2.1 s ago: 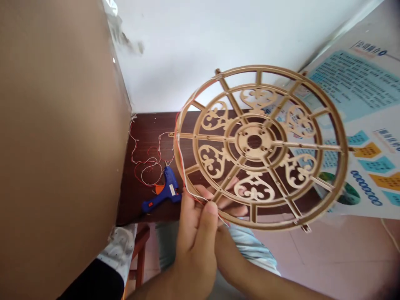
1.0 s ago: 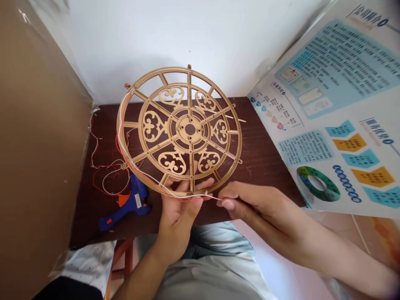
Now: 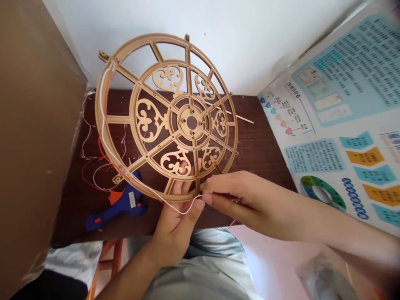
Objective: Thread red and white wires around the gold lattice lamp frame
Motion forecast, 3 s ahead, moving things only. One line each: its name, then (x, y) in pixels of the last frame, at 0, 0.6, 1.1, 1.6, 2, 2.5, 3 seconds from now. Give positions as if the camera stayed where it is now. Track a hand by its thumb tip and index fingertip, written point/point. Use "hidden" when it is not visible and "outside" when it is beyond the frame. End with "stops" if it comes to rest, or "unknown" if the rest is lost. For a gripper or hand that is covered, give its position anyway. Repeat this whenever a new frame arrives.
gold lattice lamp frame: (191, 122) (190, 122) (186, 127) (181, 127) (179, 126) (175, 124) (175, 123)
red and white wires: (134, 178) (138, 179) (147, 175) (144, 174) (143, 174) (139, 174) (138, 176)
left hand: (202, 195)/(197, 161) (198, 193)/(191, 159) (192, 189)/(180, 160) (186, 186)/(171, 159) (185, 186)/(172, 160) (185, 187)/(170, 158) (185, 187)/(173, 159)
right hand: (202, 202)/(207, 217) (199, 193)/(222, 205) (196, 188)/(206, 191) (193, 196)/(187, 192) (195, 196)/(187, 194) (195, 200)/(185, 194) (193, 197)/(187, 195)

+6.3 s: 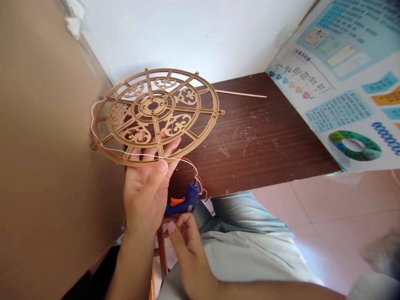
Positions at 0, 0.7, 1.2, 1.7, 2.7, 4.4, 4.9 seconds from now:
gold lattice lamp frame: (153, 107) (154, 70) (149, 55) (148, 54) hidden hidden (200, 57)
red and white wires: (125, 154) (116, 133) (101, 140) (101, 145) hidden hidden (134, 184)
blue hot glue gun: (186, 201) (184, 207) (182, 214) (191, 212) (191, 211) hidden hidden
left hand: (167, 157)/(155, 130) (181, 142)/(173, 104) (183, 147)/(166, 104) (186, 148)/(172, 110) unknown
right hand: (174, 221)/(175, 231) (175, 209)/(167, 219) (170, 208)/(165, 213) (178, 208)/(172, 218) (181, 212)/(178, 210) (162, 217)/(161, 213) unknown

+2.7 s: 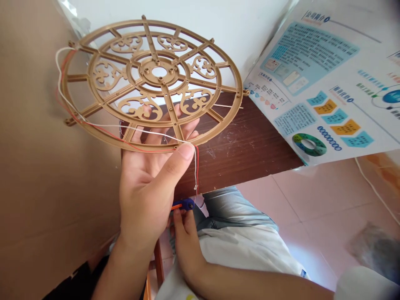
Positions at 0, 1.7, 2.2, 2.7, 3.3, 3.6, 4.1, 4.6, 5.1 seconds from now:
gold lattice lamp frame: (159, 73) (174, 50) (181, 89) (151, 110) (153, 124) (157, 132) (157, 138) (159, 138) (162, 140)
red and white wires: (119, 130) (126, 119) (142, 164) (122, 172) (137, 156) (143, 159) (139, 166) (139, 170) (137, 172)
blue hot glue gun: (184, 204) hidden hidden (192, 206) (200, 221) (198, 205) (194, 179) (191, 175) (194, 184)
left hand: (203, 139)/(170, 100) (236, 141)/(191, 85) (227, 175)/(172, 118) (187, 173)/(148, 134) (173, 153)/(155, 137) (171, 159)/(156, 145) (162, 166)/(154, 154) (163, 168)/(151, 157) (165, 169)/(152, 159)
right hand: (176, 205)/(173, 207) (158, 211)/(158, 209) unknown

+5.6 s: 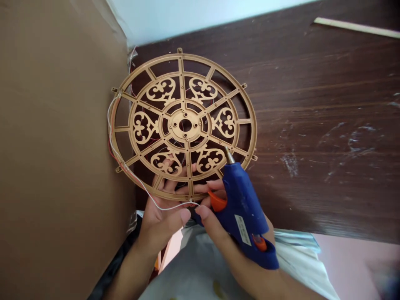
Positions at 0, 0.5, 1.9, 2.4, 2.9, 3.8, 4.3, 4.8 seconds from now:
gold lattice lamp frame: (185, 125) (184, 125) (185, 123) (189, 122) (177, 116) (191, 116) (188, 115) (192, 115)
red and white wires: (145, 188) (144, 189) (146, 186) (144, 189) (137, 186) (134, 185) (134, 189) (133, 189)
blue hot glue gun: (241, 213) (237, 209) (221, 268) hidden hidden (247, 215) (248, 203) (248, 201)
left hand: (191, 206)/(168, 153) (197, 192)/(176, 154) (195, 194)/(178, 153) (198, 192)/(178, 152) (194, 189)/(167, 150) (197, 192)/(203, 169) (199, 189)/(197, 158) (198, 188)/(194, 159)
right hand: (199, 206)/(206, 185) (199, 205)/(203, 184) outside/(184, 255) unknown

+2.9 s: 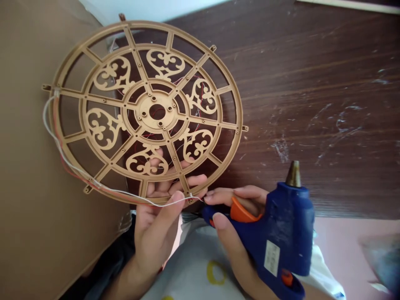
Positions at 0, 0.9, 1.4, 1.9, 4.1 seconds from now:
gold lattice lamp frame: (157, 112) (172, 111) (169, 109) (174, 110) (176, 118)
red and white wires: (119, 192) (116, 191) (118, 194) (117, 194) (111, 188)
blue hot glue gun: hidden (237, 209) (238, 196) (238, 194) hidden
left hand: (182, 187)/(152, 149) (186, 190)/(189, 165) (188, 187)/(184, 154) (188, 186)/(182, 156) (183, 196)/(168, 160)

